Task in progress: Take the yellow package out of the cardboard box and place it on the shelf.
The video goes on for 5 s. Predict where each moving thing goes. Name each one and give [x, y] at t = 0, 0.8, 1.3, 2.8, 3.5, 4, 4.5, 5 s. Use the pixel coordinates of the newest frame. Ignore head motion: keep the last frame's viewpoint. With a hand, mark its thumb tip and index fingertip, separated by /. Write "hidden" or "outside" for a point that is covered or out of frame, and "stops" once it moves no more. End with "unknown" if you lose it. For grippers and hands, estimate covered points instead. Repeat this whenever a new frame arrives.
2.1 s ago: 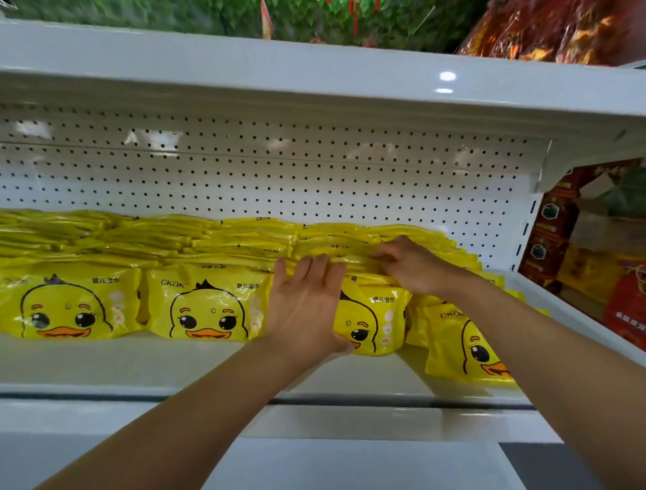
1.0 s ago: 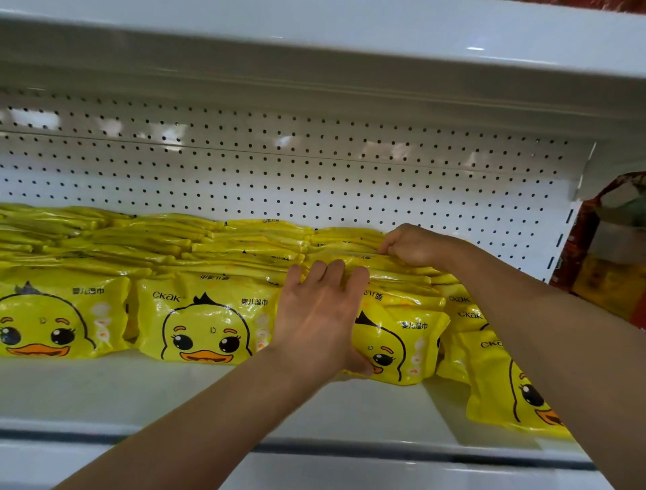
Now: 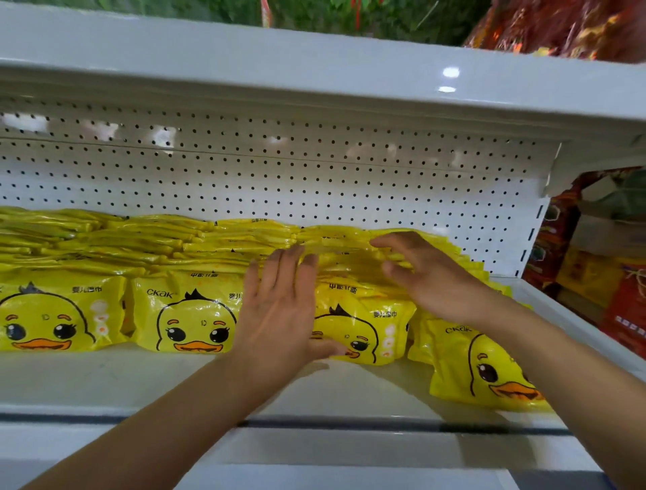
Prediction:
row of yellow duck wipes packages: [351, 308] [340, 300] [341, 305] [341, 305] [343, 310] stops
row of yellow duck wipes packages: [485, 349] [485, 349] [485, 349] [485, 349] [485, 349] [517, 353] [482, 331] [471, 320]
left hand: [347, 361]/[306, 265] [325, 342]/[307, 251] [342, 317]/[316, 250] [346, 339]/[349, 257] [348, 351]/[336, 253] [525, 391]/[497, 304] [483, 372]/[478, 284] [465, 354]/[470, 283]
right hand: [379, 262]/[368, 238] [357, 351]/[353, 255] [358, 338]/[351, 251] [377, 334]/[369, 258] [435, 318]/[430, 265] [531, 306]/[516, 283] [514, 292]/[508, 293] [499, 295]/[492, 282]

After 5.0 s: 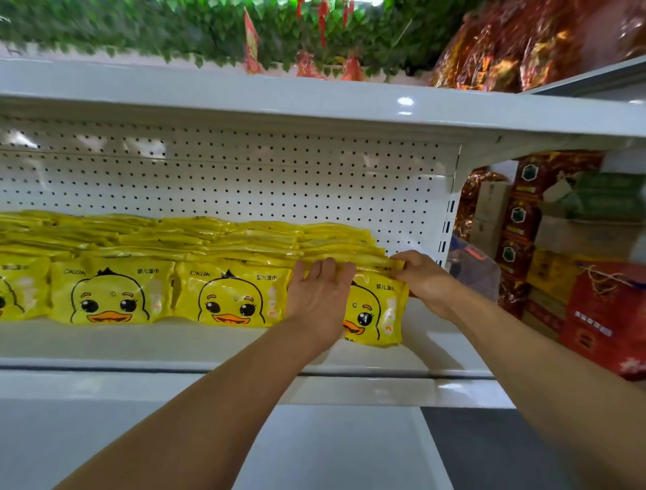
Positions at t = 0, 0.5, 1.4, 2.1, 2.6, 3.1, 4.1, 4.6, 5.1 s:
row of yellow duck wipes packages: [353, 293] [349, 282] [346, 276] [348, 282] [348, 279] [349, 279] [347, 280] [342, 277] [339, 276]
left hand: [343, 321]/[349, 261] [338, 296]/[345, 252] [360, 301]/[342, 244] [364, 310]/[351, 232] [313, 334]/[307, 264] [333, 306]/[320, 238] [335, 301]/[310, 240] [305, 301]/[296, 252] [302, 297]/[297, 249]
right hand: [384, 273]/[384, 263] [382, 254]/[381, 254] [375, 252]/[361, 238] [379, 232]/[375, 237] [375, 284]/[390, 291] [376, 285]/[393, 263] [368, 246]/[368, 236] [345, 297]/[350, 242] [351, 312]/[357, 250]

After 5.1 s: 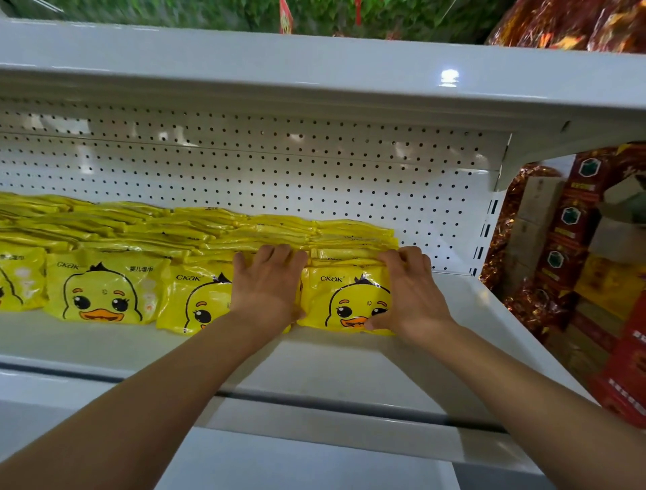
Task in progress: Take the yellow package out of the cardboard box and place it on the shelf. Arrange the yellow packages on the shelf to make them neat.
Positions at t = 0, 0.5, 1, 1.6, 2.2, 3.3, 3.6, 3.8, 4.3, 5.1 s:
row of yellow duck wipes packages: [224, 288] [224, 288] [224, 288] [238, 286] [232, 283] [230, 287] stops
left hand: [308, 306]/[306, 251] [304, 310]/[314, 246] [308, 323]/[302, 238] [241, 327]/[248, 269] [283, 321]/[287, 247] [329, 307]/[335, 247] [321, 317]/[327, 249] [308, 341]/[311, 264] outside/[244, 438] outside
right hand: [363, 327]/[375, 255] [367, 323]/[401, 244] [370, 329]/[403, 251] [367, 321]/[414, 263] [374, 322]/[408, 273] [394, 318]/[411, 252] [396, 327]/[417, 259] [402, 351]/[421, 273] outside/[370, 468] outside

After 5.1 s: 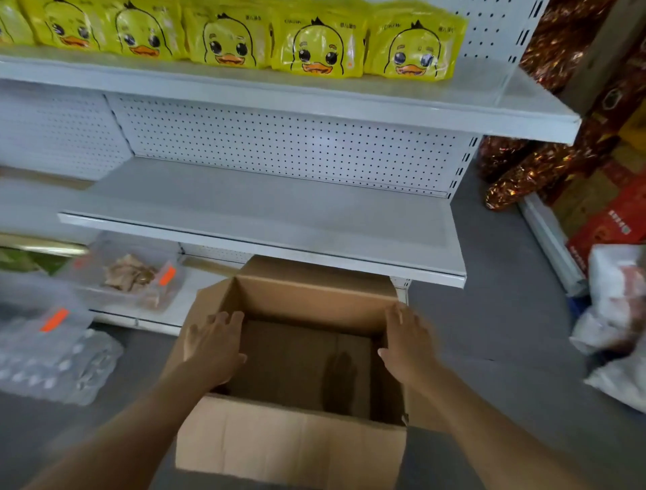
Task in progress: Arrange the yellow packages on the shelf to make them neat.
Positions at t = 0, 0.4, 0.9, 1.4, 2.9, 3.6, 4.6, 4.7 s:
open cardboard box: [303, 369] [303, 369] [297, 366] [298, 376] [54, 413] [102, 410] [119, 413] [117, 410]
left hand: [250, 349]/[242, 310] [215, 352]/[212, 319] [211, 345]/[209, 311] [201, 358]/[201, 332] outside outside outside/[44, 488] [65, 488]/[45, 484]
right hand: [375, 345]/[385, 308] [367, 379]/[386, 348] [385, 382]/[405, 348] [400, 388]/[408, 348] [191, 366]/[194, 329] [197, 351]/[192, 331] [199, 383]/[196, 360] [198, 386]/[195, 361]

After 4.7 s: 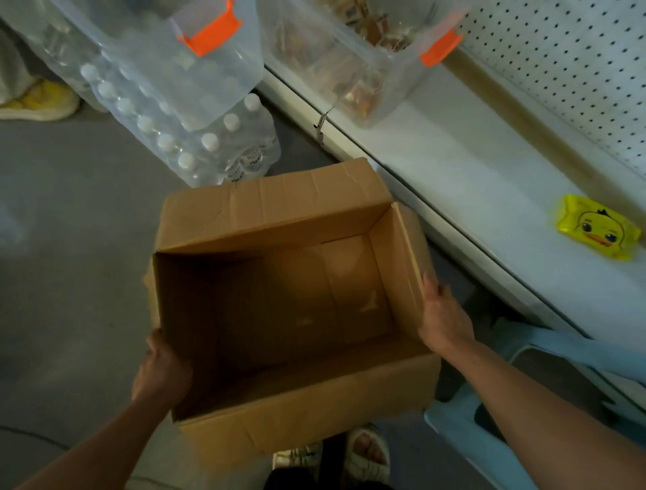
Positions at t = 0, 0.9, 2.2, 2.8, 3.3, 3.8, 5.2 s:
open cardboard box: [293, 308] [484, 211] stops
yellow duck wipes package: [598, 227] [598, 227] [568, 246] outside hidden hidden hidden
left hand: [184, 360]/[159, 332] [511, 250]/[508, 214] [530, 225]/[540, 187] unknown
right hand: [414, 317]/[425, 268] [610, 267]/outside [614, 251]/[633, 243] unknown

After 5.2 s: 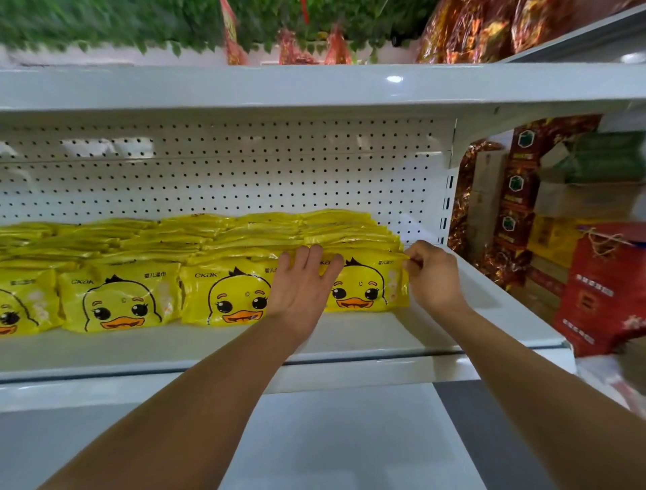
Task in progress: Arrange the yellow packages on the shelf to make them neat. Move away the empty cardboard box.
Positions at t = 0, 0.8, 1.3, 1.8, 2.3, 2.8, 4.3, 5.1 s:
yellow duck wipes package: [360, 282] [356, 279] [361, 265] [361, 265] hidden hidden hidden hidden
left hand: [315, 303]/[332, 251] [282, 302]/[310, 259] [108, 409]/[134, 330] outside unknown
right hand: [409, 262]/[406, 264] [390, 295]/[413, 260] [252, 377]/[268, 315] outside outside outside outside unknown

